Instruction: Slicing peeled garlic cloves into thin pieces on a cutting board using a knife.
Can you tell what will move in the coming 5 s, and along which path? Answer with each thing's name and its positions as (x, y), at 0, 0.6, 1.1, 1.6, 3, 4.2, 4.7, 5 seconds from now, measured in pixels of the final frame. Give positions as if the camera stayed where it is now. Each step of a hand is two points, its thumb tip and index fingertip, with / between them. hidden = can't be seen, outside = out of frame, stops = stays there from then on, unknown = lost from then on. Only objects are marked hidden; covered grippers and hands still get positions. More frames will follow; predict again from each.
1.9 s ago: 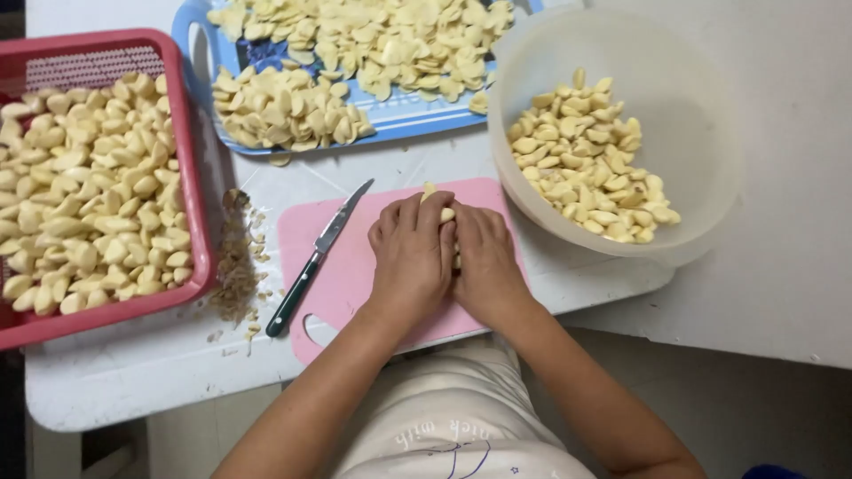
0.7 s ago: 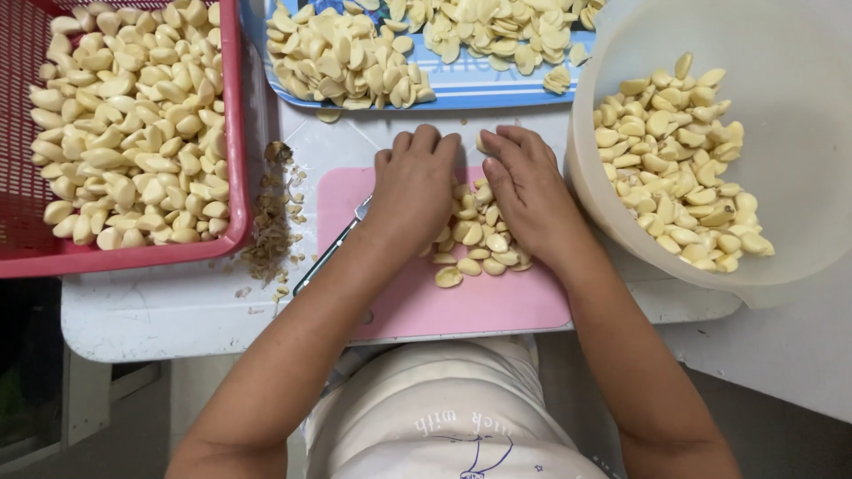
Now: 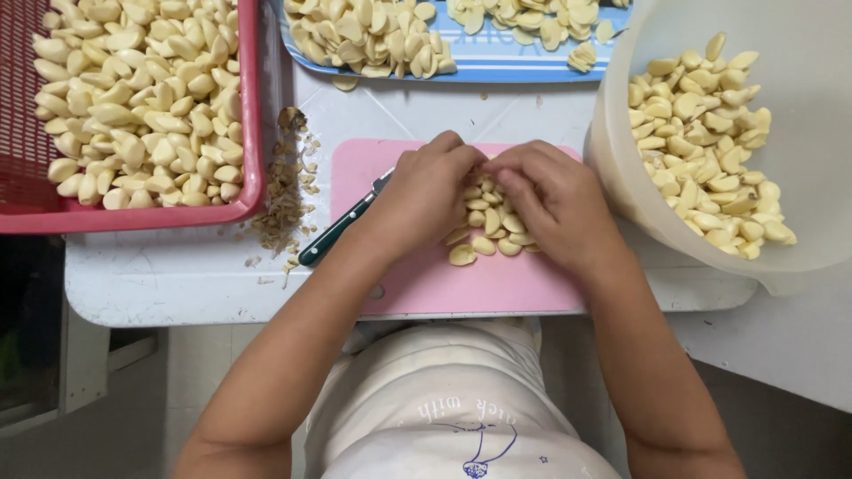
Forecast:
green-handled knife: (375, 194) (375, 194) (375, 194) (375, 194) (375, 194) (352, 195) stops
handful of peeled garlic cloves: (490, 221) (462, 206) stops
plump peeled garlic clove: (462, 254) (455, 249) (472, 240) (447, 247) (444, 211) (386, 150) stops
left hand: (462, 186)/(478, 171) (426, 262)/(448, 239) (452, 258)/(458, 234) (443, 254)/(439, 231) (331, 222)/(336, 196) (346, 234)/(342, 205) stops
right hand: (501, 173)/(485, 171) (459, 262)/(454, 233) (481, 250)/(470, 227) (450, 267)/(452, 235) (445, 219)/(448, 198) (397, 147)/(393, 131) (438, 189)/(440, 173) (435, 216)/(427, 207)

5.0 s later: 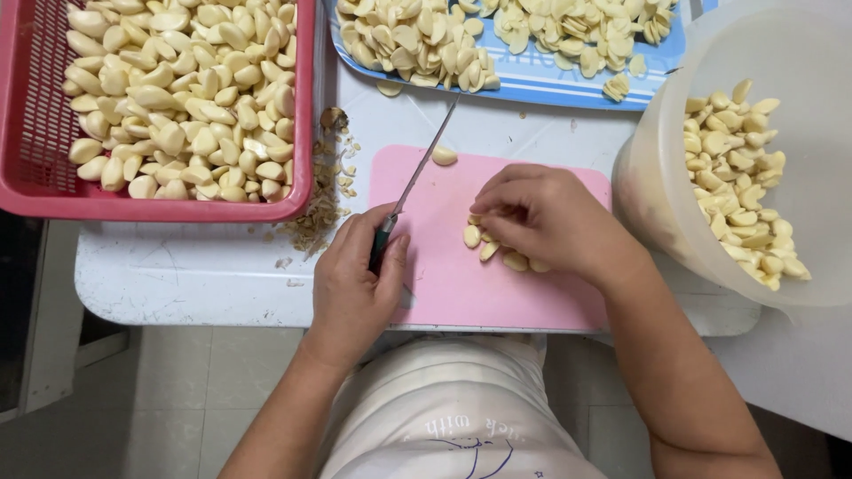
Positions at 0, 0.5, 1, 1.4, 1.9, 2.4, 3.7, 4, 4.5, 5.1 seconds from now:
green-handled knife: (402, 201) (402, 201) (402, 206) (438, 215) (434, 209) (435, 209) (412, 226) (434, 228) (443, 249) (457, 276)
small peeled garlic clove: hidden (512, 198) (506, 226) (501, 247) (495, 271) (490, 277) (458, 270) (450, 272) (461, 272) (461, 284)
rounded peeled garlic clove: (471, 236) (471, 236) (463, 245) (458, 248) (475, 246) (474, 250) (465, 246) (460, 245) (461, 242) (459, 250)
left hand: (399, 235)/(397, 207) (401, 234)/(396, 208) (402, 235)/(400, 208) (442, 262)/(428, 208) (450, 260)/(438, 205) (454, 259)/(433, 203) (422, 257)/(409, 231) (430, 261)/(419, 226) (414, 290)/(427, 256) (432, 304)/(445, 261)
right hand: (484, 226)/(475, 216) (514, 191)/(491, 187) (469, 245)/(464, 236) (463, 248)/(447, 226) (486, 248)/(471, 229) (487, 252)/(479, 233) (480, 234)/(443, 216) (480, 243)/(442, 217) (475, 246)/(453, 218) (469, 260)/(456, 228)

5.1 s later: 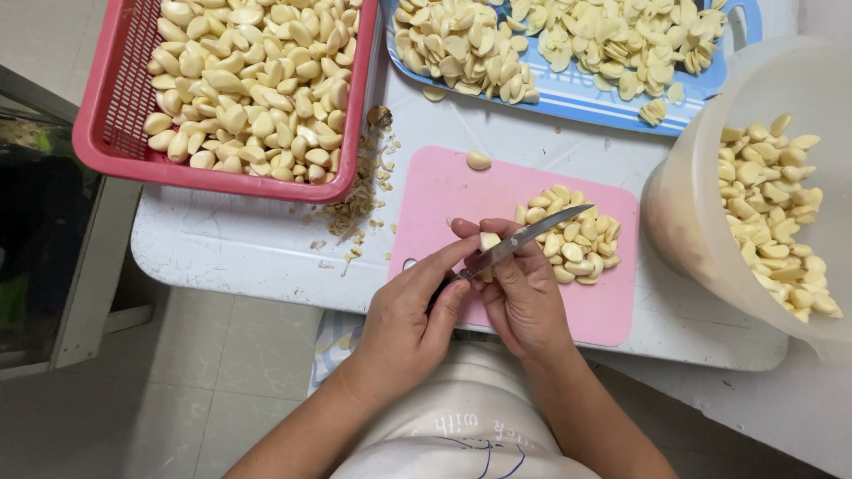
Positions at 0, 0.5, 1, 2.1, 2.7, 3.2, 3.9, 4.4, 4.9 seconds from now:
green-handled knife: (487, 258) (484, 239) (486, 256) (475, 248) (469, 235) (391, 209) (400, 210) (400, 207) (483, 218)
small peeled garlic clove: (487, 274) (482, 275) (484, 276) hidden hidden (460, 240) hidden hidden hidden
rounded peeled garlic clove: (489, 241) (488, 248) (486, 241) (477, 241) (479, 242) (462, 217) hidden hidden hidden
oval peeled garlic clove: hidden hidden hidden hidden hidden hidden hidden (582, 219) (508, 247)
left hand: (462, 280)/(478, 242) (453, 267)/(476, 234) (457, 284)/(474, 240) (447, 270)/(473, 231) (440, 255)/(471, 225) (393, 235)/(405, 214) (415, 243)/(401, 253) (413, 241)/(412, 226) (503, 247)/(503, 213)
right hand: (498, 251)/(487, 221) (494, 250)/(482, 224) (492, 254)/(483, 229) (478, 251)/(474, 216) (483, 251)/(480, 209) (469, 213)/(445, 186) (591, 211)/(568, 180) (590, 225)/(584, 193) (500, 264)/(514, 205)

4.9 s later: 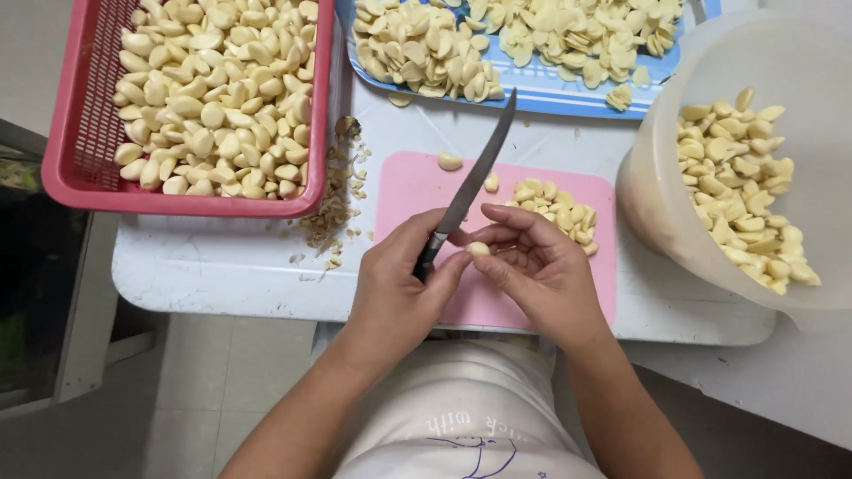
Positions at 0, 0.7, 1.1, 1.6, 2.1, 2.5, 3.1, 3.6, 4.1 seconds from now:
green-handled knife: (447, 224) (374, 210) (364, 207) (367, 205) (366, 208) (366, 202) (400, 175) (383, 188) (386, 192)
oval peeled garlic clove: (477, 249) (501, 164) (458, 149) stops
tapered peeled garlic clove: hidden hidden hidden hidden (509, 207) (536, 193) (431, 197) (453, 147) (439, 139)
left hand: (469, 250)/(466, 216) (401, 237)/(390, 205) (396, 238)/(381, 203) (394, 238)/(380, 201) (394, 238)/(380, 201) (396, 240)/(382, 201) (429, 212)/(411, 173) (397, 219)/(398, 191) (419, 224)/(403, 187)
right hand: (472, 266)/(482, 207) (506, 169)/(509, 142) (465, 151)/(455, 146) (527, 167)/(518, 149) (518, 212)/(502, 198) (544, 191)/(529, 180) (431, 188)/(418, 187) (465, 137)/(461, 129) (519, 269)/(514, 245)

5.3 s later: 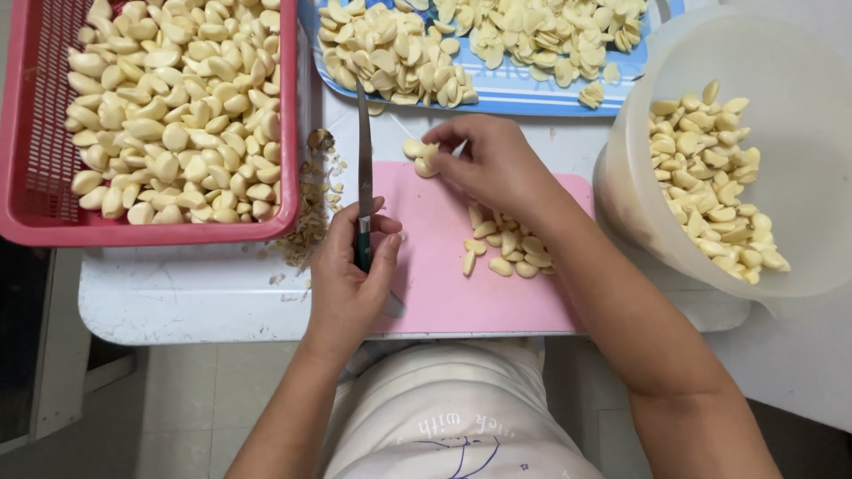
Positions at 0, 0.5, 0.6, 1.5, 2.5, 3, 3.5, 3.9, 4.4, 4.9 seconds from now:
green-handled knife: (365, 205) (369, 202) (370, 206) (412, 220) (443, 251) (445, 254) (438, 259) (398, 253) (338, 251) (335, 257)
slender peeled garlic clove: (469, 263) (469, 263) (468, 262) (457, 250) (461, 257) (460, 262) (438, 268) (420, 272) (485, 237) hidden
left hand: (392, 236)/(380, 203) (390, 238)/(380, 205) (394, 242)/(381, 206) (440, 258)/(429, 218) (445, 278)/(429, 275) (447, 277)/(423, 285) (438, 271)/(417, 298) (413, 275)/(401, 285) (338, 271)/(333, 256) (340, 273)/(335, 259)
right hand: (434, 161)/(425, 139) (485, 263)/(469, 261) (478, 281)/(467, 278) (453, 259)/(455, 239) (462, 271)/(461, 246) (458, 270)/(454, 255) (445, 271)/(452, 256) (413, 278)/(410, 262) (511, 224)/(478, 218) (497, 241)/(485, 237)

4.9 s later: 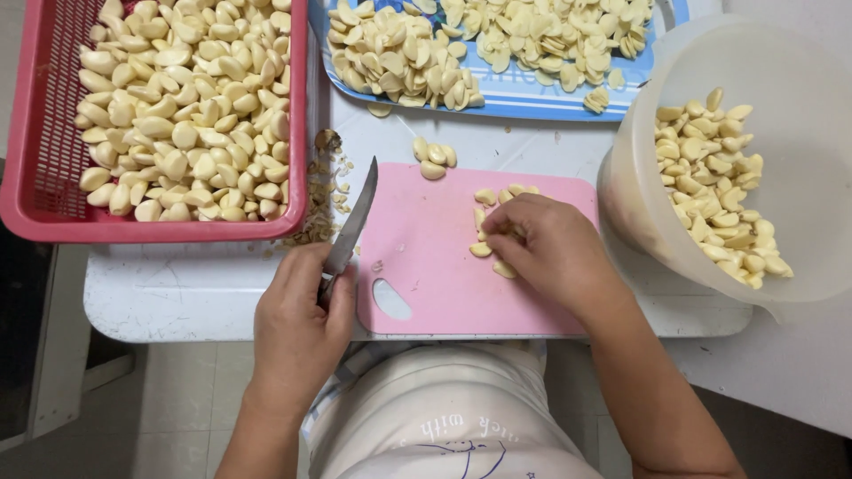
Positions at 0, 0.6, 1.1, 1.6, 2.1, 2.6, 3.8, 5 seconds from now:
green-handled knife: (338, 255) (377, 261) (382, 261) (387, 262) (391, 263) (394, 262) (400, 261) (392, 265)
thin peeled garlic clove: hidden (471, 261) (470, 255) (496, 243) (493, 240) hidden hidden hidden
long peeled garlic clove: hidden (477, 219) (477, 219) (477, 219) (477, 219) (465, 231) (507, 215) hidden
left hand: (343, 271)/(338, 257) (376, 283)/(378, 276) (386, 276)/(385, 270) (382, 285)/(387, 284) (388, 282)/(390, 283) (403, 278)/(398, 267) (408, 280)/(401, 285) (404, 279)/(397, 278)
right hand: (499, 242)/(488, 238) (512, 225)/(494, 221) (473, 269)/(467, 252) (501, 229)/(490, 237) (510, 218)/(490, 206) (470, 250)/(461, 235) (520, 214)/(505, 206) (477, 282)/(475, 258)

